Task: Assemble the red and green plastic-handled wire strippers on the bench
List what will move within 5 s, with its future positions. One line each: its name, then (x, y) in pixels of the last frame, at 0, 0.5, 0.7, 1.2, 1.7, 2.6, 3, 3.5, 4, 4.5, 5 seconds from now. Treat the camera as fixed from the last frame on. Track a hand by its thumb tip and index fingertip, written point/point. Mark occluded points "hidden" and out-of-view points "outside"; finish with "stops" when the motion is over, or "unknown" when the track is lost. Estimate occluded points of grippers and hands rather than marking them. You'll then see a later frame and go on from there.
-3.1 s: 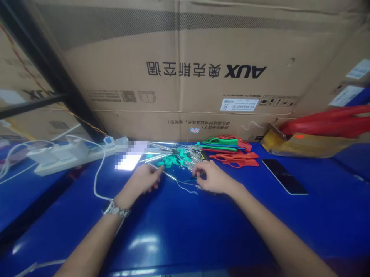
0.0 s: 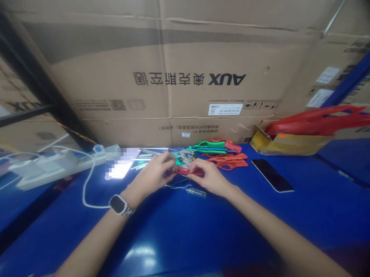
red plastic handle shell: (186, 171) (171, 169) (172, 168) (181, 153) (185, 163) (177, 158) stops
red plastic handle shell: hidden hidden hidden hidden hidden hidden hidden (214, 155) (217, 148) (185, 158) (185, 157)
left hand: (176, 172)/(176, 170) (163, 176)/(166, 164) (164, 172)/(168, 165) (169, 155)/(173, 155) (179, 158)/(182, 155) (217, 145)/(218, 145) (210, 155)/(212, 156) (205, 153)/(208, 154) (205, 145)/(208, 146) (171, 156)/(175, 149) (183, 166)/(184, 162)
right hand: (189, 174)/(192, 175) (175, 172)/(180, 176) (179, 172)/(181, 174) (187, 159)/(186, 158) (202, 158)/(200, 159) (229, 145)/(229, 142) (227, 159)/(221, 154) (227, 154)/(221, 154) (223, 152)/(221, 150) (185, 165)/(191, 160) (181, 165)/(183, 158)

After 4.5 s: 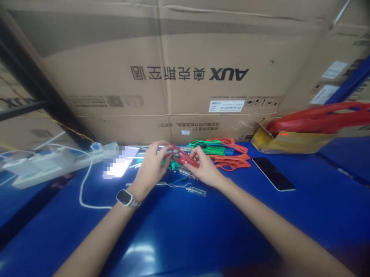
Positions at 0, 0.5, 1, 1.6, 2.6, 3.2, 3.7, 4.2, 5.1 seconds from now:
metal tube wired to clear fuel tank: (168, 185) (168, 185) (168, 185) (168, 185) (168, 185) (168, 185) (168, 185) (168, 185) (179, 183)
red plastic handle shell: (184, 157) (184, 156) (186, 152) (184, 156) (184, 156) (190, 164) (191, 166) (187, 162) (187, 162)
left hand: (170, 155)/(174, 148) (182, 165)/(183, 161) (182, 157)/(184, 153) (181, 160)/(181, 159) (180, 159)/(179, 159) (185, 170)/(185, 168) (187, 163)/(187, 169) (187, 172)/(188, 174) (185, 170)/(185, 175)
right hand: (185, 164)/(191, 159) (181, 164)/(183, 157) (183, 159)/(183, 153) (183, 164)/(181, 157) (184, 161)/(180, 158) (197, 166)/(194, 162) (186, 169)/(187, 168) (192, 169)/(193, 170) (192, 174)/(193, 174)

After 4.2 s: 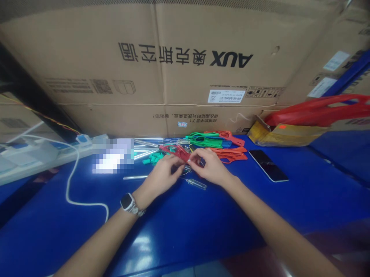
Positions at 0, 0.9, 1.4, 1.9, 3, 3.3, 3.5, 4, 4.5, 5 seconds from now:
metal tube wired to clear fuel tank: (180, 178) (176, 177) (176, 178) (177, 176) (168, 175) (168, 178) (168, 179) (161, 177) (159, 175) (157, 180)
red plastic handle shell: (185, 156) (185, 156) (185, 156) (185, 156) (185, 156) (185, 156) (185, 156) (185, 156) (190, 157) (173, 162)
left hand: (185, 166)/(186, 167) (183, 164)/(183, 169) (183, 165)/(183, 166) (183, 173)/(182, 168) (169, 175)/(169, 176) (167, 179)/(169, 179) (166, 179)/(168, 180) (164, 159)/(173, 157) (176, 156)/(188, 151) (151, 182)/(156, 180)
right hand: (190, 162)/(191, 163) (190, 167)/(191, 167) (186, 169)/(189, 169) (185, 171)/(186, 172) (185, 179)/(187, 171) (184, 183)/(187, 180) (185, 182)/(187, 179) (185, 180)/(186, 177) (193, 164)/(196, 160) (179, 164)/(174, 162)

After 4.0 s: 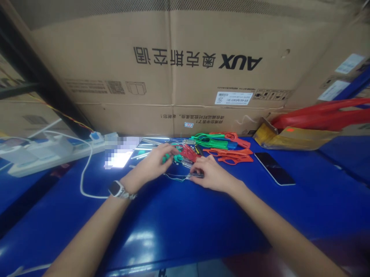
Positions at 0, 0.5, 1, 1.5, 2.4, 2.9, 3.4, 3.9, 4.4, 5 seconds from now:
metal tube wired to clear fuel tank: (168, 175) (166, 173) (164, 178) (167, 179) (168, 175) (165, 168) (166, 169) (159, 169) (167, 170) (170, 169)
red plastic handle shell: (190, 154) (196, 157) (181, 160) (177, 170) (175, 170) (171, 175) stops
left hand: (172, 158)/(180, 157) (182, 155)/(195, 150) (159, 179)/(163, 178) (166, 180)/(167, 181) (167, 176)/(173, 174) (164, 169)/(167, 169) (163, 167)/(166, 167) (154, 170)/(157, 169) (167, 177)/(170, 171) (170, 177)/(171, 168)
right hand: (191, 179)/(192, 176) (199, 164)/(202, 160) (186, 163)/(181, 161) (181, 173)/(175, 171) (185, 175)/(179, 167) (188, 179)/(191, 178) (187, 174)/(188, 174) (179, 172)/(180, 172) (180, 172)/(181, 171) (181, 169)/(177, 166)

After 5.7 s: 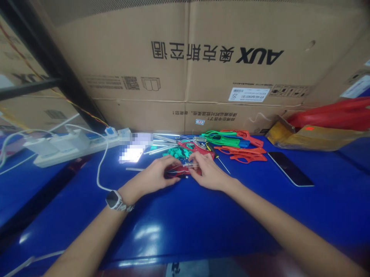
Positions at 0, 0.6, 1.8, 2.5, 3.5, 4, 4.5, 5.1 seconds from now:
left hand: (180, 178)/(182, 168) (176, 171)/(180, 170) (175, 170)/(176, 173) (178, 175)/(180, 171) (175, 170)/(177, 173) (177, 171)/(178, 173) (175, 171)/(177, 174) (167, 170)/(179, 170)
right hand: (191, 169)/(189, 164) (190, 169)/(186, 166) (190, 168)/(185, 166) (192, 169)/(184, 165) (193, 169)/(184, 166) (191, 177)/(182, 172) stops

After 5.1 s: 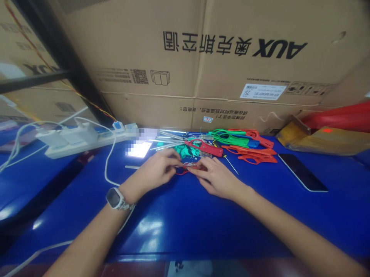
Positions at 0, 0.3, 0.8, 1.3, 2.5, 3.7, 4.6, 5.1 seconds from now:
left hand: (174, 167)/(185, 168) (179, 174)/(189, 175) (185, 164)/(188, 166) (187, 166)/(192, 168) (186, 173)/(193, 170) (187, 165)/(190, 169) (188, 173)/(192, 171) (189, 173)/(193, 170)
right hand: (198, 177)/(187, 171) (198, 178)/(187, 172) (198, 179)/(188, 171) (200, 173)/(194, 169) (195, 167)/(195, 169) (202, 168)/(198, 170) (200, 167)/(201, 168) (198, 174)/(192, 169)

